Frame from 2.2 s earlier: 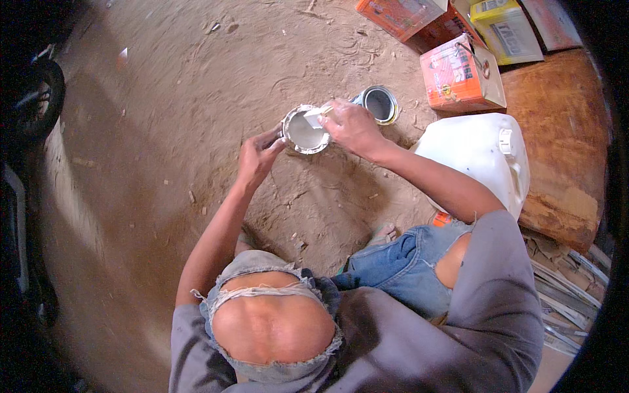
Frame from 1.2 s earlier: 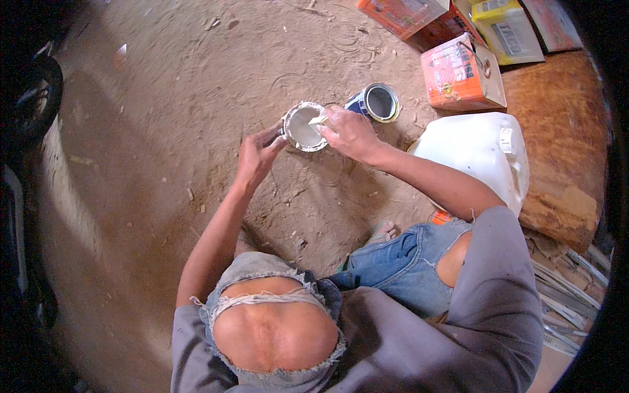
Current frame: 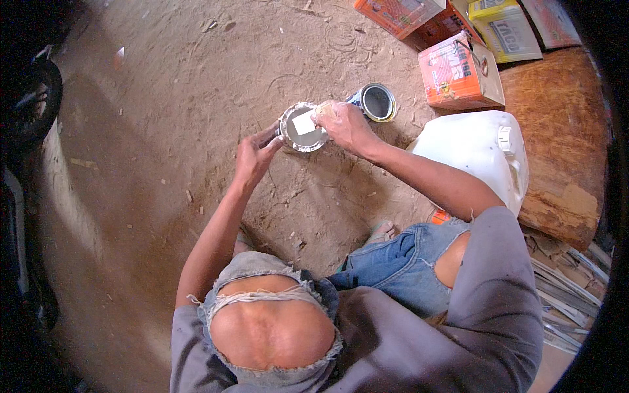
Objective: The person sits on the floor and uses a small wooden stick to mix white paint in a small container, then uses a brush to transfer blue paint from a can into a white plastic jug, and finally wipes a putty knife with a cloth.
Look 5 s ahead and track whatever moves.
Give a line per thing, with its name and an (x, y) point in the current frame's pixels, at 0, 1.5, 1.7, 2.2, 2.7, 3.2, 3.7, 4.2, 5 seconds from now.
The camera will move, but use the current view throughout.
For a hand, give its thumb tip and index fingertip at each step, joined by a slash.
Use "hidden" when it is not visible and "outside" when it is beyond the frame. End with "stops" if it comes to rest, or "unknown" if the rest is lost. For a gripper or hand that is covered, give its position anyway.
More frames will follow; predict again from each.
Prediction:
flat wooden stirring stick: (309, 121) (308, 126) (304, 123) (312, 125) (311, 119) (313, 124) (316, 110) (317, 130) (314, 120)
left hand: (282, 139)/(277, 126) (283, 139)/(277, 125) (283, 139)/(278, 126) (283, 138)/(278, 126) (282, 138)/(277, 126) (286, 139)/(278, 125) (290, 138)/(278, 125) (294, 136)/(281, 123) (300, 138)/(281, 126)
right hand: (314, 120)/(321, 119) (311, 127)/(318, 125) (312, 129)/(313, 113) (319, 133)/(318, 123) (317, 114)/(321, 121) (315, 129)/(320, 121) (321, 119)/(327, 110) (320, 131)/(323, 125) (315, 121)/(317, 111)

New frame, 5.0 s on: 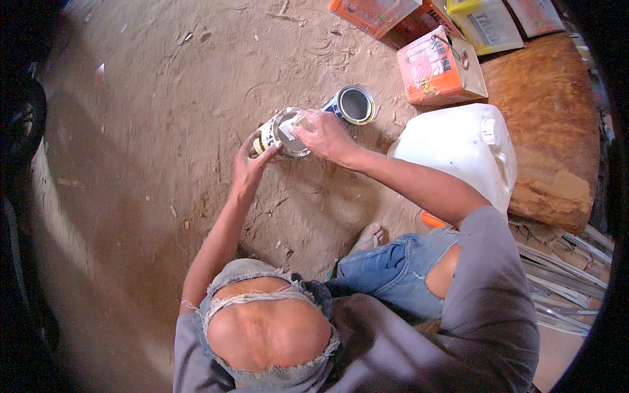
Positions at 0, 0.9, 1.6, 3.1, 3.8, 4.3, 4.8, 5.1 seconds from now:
flat wooden stirring stick: (292, 126) (304, 130) (302, 136) (310, 124) (318, 115) (302, 128) (296, 116) (300, 128)
right hand: (293, 127)/(295, 116) (306, 131)/(313, 132) (302, 132)/(310, 131) (332, 112)/(328, 118) (347, 100)/(354, 104) (305, 139)/(305, 125) (299, 123)/(307, 116) (303, 137)/(310, 126)

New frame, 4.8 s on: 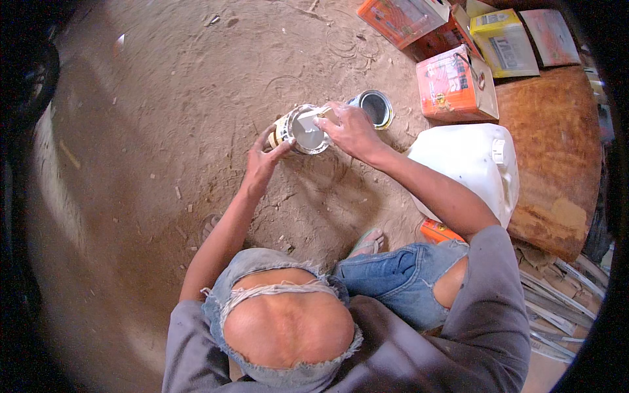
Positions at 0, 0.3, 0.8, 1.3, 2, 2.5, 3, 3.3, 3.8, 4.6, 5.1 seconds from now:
flat wooden stirring stick: (316, 114) (318, 126) (318, 116) (314, 114) (317, 132) (316, 135) (312, 135) (317, 121) (321, 118) (308, 123) (309, 123)
right hand: (319, 121)/(328, 115) (321, 135)/(329, 125) (319, 124)/(325, 112) (316, 124)/(323, 111) (319, 136)/(325, 125) (318, 136)/(325, 123) (316, 141)/(322, 130) (322, 129)/(324, 115) (325, 125)/(331, 117) (310, 123)/(317, 119) (309, 130)/(318, 123)

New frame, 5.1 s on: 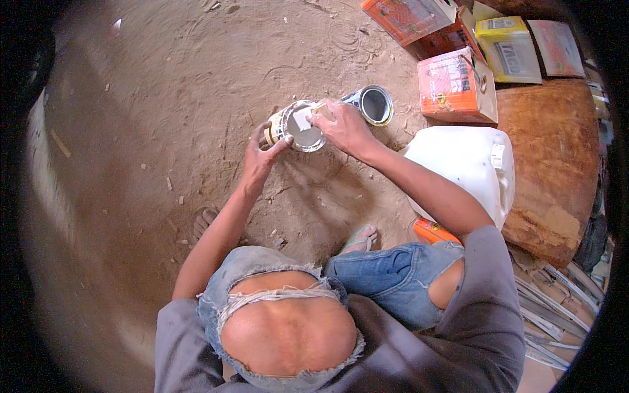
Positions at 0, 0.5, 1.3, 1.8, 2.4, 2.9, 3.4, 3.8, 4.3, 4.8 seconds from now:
flat wooden stirring stick: (308, 117) (307, 117) (317, 120) (317, 117) (318, 119) (317, 111) (314, 118) (319, 123) (321, 126) (331, 124)
right hand: (308, 124)/(317, 117) (311, 119)/(318, 114) (319, 128)/(326, 118) (320, 125)/(325, 117) (321, 126)/(326, 116) (322, 116)/(330, 112) (317, 117)/(321, 120) (323, 122)/(330, 122) (325, 123)/(322, 128) (361, 121)/(351, 123)

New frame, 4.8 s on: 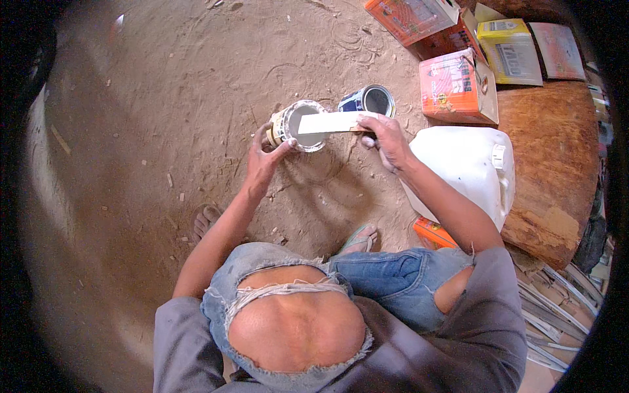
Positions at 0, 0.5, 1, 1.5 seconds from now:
flat wooden stirring stick: (332, 122) (317, 120) (313, 117) (317, 89)
left hand: (294, 142)/(273, 125) (292, 141)/(273, 127) (287, 142)/(269, 129) (268, 128)/(259, 112)
right hand: (363, 119)/(352, 121) (324, 131)/(329, 120) (314, 121)/(320, 117) (325, 105)/(329, 91)

